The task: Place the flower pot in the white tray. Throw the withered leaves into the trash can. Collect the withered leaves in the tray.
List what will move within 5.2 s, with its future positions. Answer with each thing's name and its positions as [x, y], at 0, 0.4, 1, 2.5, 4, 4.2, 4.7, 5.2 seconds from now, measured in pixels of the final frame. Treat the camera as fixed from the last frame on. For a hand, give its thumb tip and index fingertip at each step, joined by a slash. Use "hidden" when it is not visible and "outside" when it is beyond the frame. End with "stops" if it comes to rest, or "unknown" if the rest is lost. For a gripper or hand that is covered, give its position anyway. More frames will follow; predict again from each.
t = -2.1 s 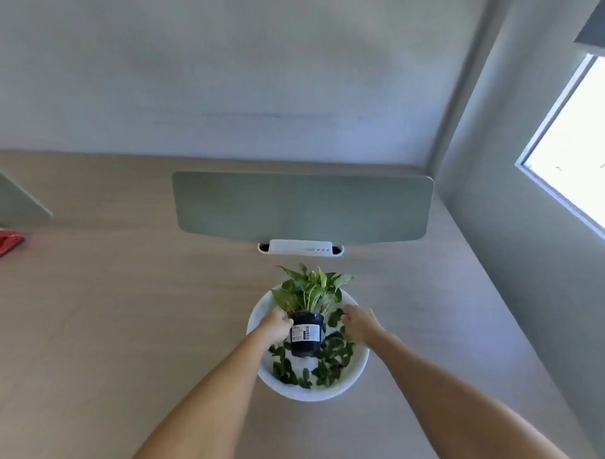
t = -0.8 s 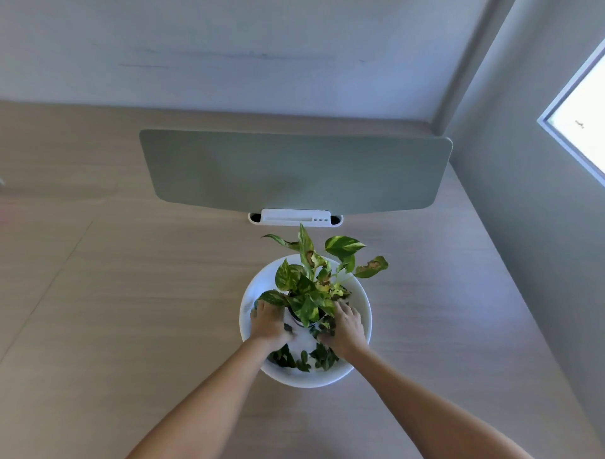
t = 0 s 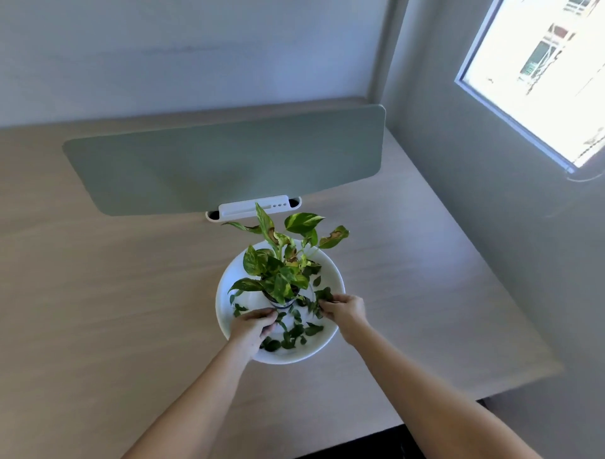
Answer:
bunch of loose leaves: [323, 298] [449, 336] [561, 457] hidden hidden hidden hidden hidden
small bunch of loose leaves: [277, 319] [386, 330] [521, 456] hidden hidden hidden hidden hidden
bunch of loose leaves: hidden [312, 276] [312, 276] [312, 276] [303, 320] [316, 309] [493, 379] outside
small bunch of loose leaves: hidden [261, 338] [261, 338] [261, 338] [264, 323] [281, 333] [463, 387] [511, 454]
left hand: [278, 316]/[276, 313] [381, 327]/[381, 324] [523, 449]/[523, 444] [310, 347]/[315, 346] [275, 333]/[272, 329] [294, 328]/[290, 321] [464, 388]/[467, 380] outside/[503, 454]
right hand: [318, 304]/[323, 300] [424, 330]/[420, 321] [524, 453]/[525, 453] [395, 303]/[390, 302] [303, 326]/[299, 324] [316, 312]/[320, 307] [497, 387]/[504, 382] outside/[517, 458]

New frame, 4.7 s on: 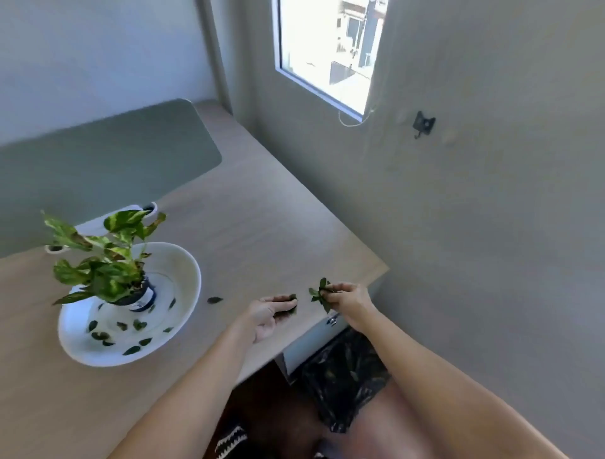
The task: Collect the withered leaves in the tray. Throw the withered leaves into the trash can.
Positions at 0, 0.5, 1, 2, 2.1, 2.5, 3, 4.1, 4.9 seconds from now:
bunch of loose leaves: [321, 293] [372, 355] hidden hidden hidden hidden hidden hidden hidden
small bunch of loose leaves: [286, 307] [364, 345] hidden hidden hidden hidden hidden hidden hidden
left hand: [295, 308]/[294, 301] [359, 357]/[359, 350] [346, 358]/[341, 354] [116, 339]/[116, 342] [89, 339]/[94, 342] [103, 313]/[106, 295] [126, 337]/[127, 324] [129, 319]/[120, 315] [116, 342]/[115, 341]
right hand: [323, 298]/[324, 291] [372, 355]/[374, 350] [368, 355]/[371, 352] [216, 288]/[211, 286] [196, 291]/[187, 290] [171, 289]/[162, 276] [173, 292]/[157, 288] [168, 323]/[154, 311] [175, 319]/[169, 329]

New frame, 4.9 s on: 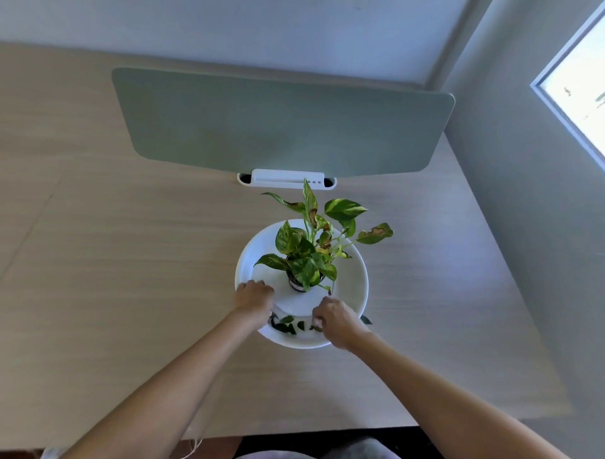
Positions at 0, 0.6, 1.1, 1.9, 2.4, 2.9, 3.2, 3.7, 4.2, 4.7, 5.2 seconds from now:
small clump of leaf scraps: [283, 326] [283, 322] [267, 295] outside hidden hidden hidden hidden hidden hidden hidden
few leaf scraps: [317, 328] [300, 325] [320, 321] outside hidden hidden hidden hidden hidden hidden hidden
left hand: [268, 306]/[265, 302] [272, 316]/[277, 315] [274, 296]/[276, 292] outside outside/[446, 449] [505, 438]/[503, 437] [403, 363]/[404, 367] [259, 300]/[262, 293] [257, 294]/[263, 298] [271, 310]/[276, 312] [283, 317]/[286, 324]
right hand: [327, 319]/[316, 323] [305, 323]/[305, 318] [327, 322]/[321, 317] outside outside [544, 441]/[542, 435] [465, 357]/[460, 352] [320, 328]/[317, 325] [320, 325]/[314, 326] [367, 314]/[366, 314] [369, 328]/[357, 320]

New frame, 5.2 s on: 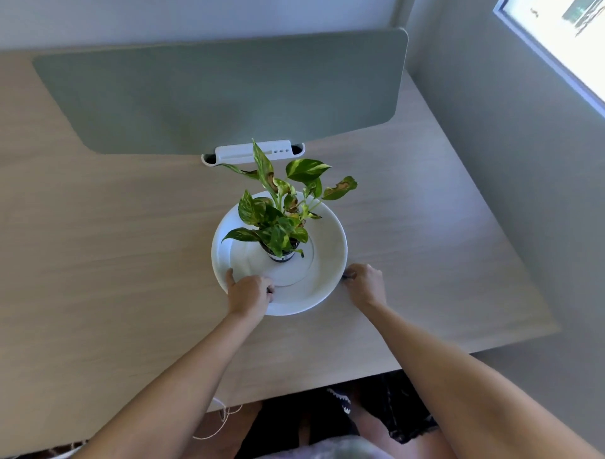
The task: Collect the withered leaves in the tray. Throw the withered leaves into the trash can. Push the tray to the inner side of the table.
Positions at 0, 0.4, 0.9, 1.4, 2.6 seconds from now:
single dark green leaf: [348, 275] [365, 295] hidden hidden hidden
single small green leaf: [270, 292] [287, 289] [312, 283] [492, 411] hidden
left hand: [266, 289]/[270, 295] [255, 288]/[260, 296] [312, 283]/[304, 281] [492, 408]/[491, 404] [462, 318]/[466, 332]
right hand: [353, 285]/[341, 280] [371, 301]/[361, 295] [427, 320]/[423, 318] [512, 410]/[508, 406] [515, 319]/[507, 332]

